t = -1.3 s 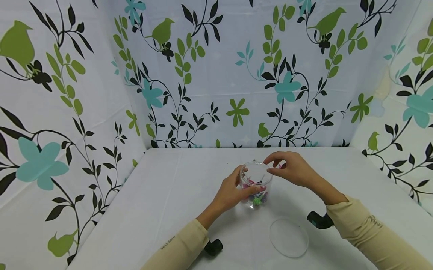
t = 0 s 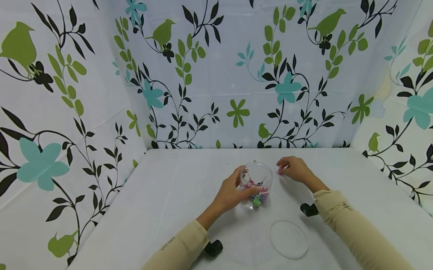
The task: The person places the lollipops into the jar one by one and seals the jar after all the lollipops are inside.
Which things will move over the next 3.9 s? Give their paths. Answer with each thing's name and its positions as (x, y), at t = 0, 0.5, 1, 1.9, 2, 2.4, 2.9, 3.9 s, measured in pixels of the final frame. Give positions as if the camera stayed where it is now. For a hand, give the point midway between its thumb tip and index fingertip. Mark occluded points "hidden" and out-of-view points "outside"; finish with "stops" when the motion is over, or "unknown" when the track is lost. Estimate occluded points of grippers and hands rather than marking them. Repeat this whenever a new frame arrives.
pink lollipop: (281, 171) (282, 171) (284, 171) (284, 164) (284, 163) (280, 162) (273, 162) hidden
right hand: (275, 167) (277, 171) (280, 174) (278, 166) (278, 165) (274, 164) (267, 164) (256, 171)

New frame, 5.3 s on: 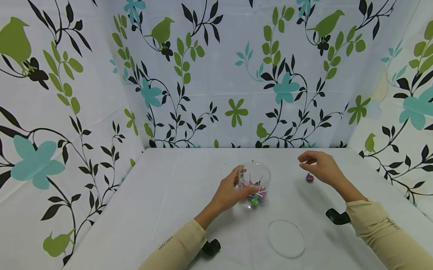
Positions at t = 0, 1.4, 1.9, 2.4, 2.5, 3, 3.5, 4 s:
purple lollipop: (310, 178) (309, 177) (310, 177) (309, 172) (308, 171) (301, 165) (293, 162) (281, 162)
right hand: (295, 163) (302, 178) (304, 178) (303, 172) (301, 170) (294, 165) (286, 162) (275, 163)

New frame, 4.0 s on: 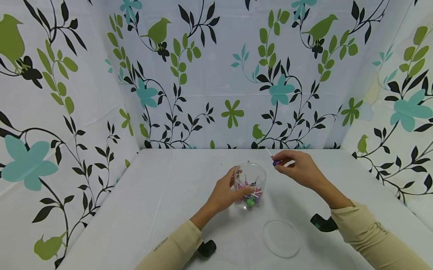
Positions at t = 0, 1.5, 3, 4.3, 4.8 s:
clear round jar lid: (281, 238) (281, 238) (280, 236) (295, 182) (302, 200)
right hand: (271, 164) (259, 170) (269, 234) (282, 182) (290, 198)

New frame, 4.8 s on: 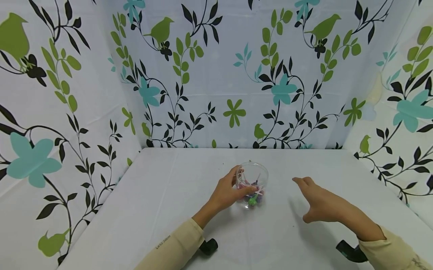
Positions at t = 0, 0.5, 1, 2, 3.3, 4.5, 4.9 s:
clear round jar lid: (304, 200) (289, 204) (285, 179) (257, 171) (256, 172) stops
right hand: (292, 198) (278, 201) (275, 177) (251, 169) (251, 174) stops

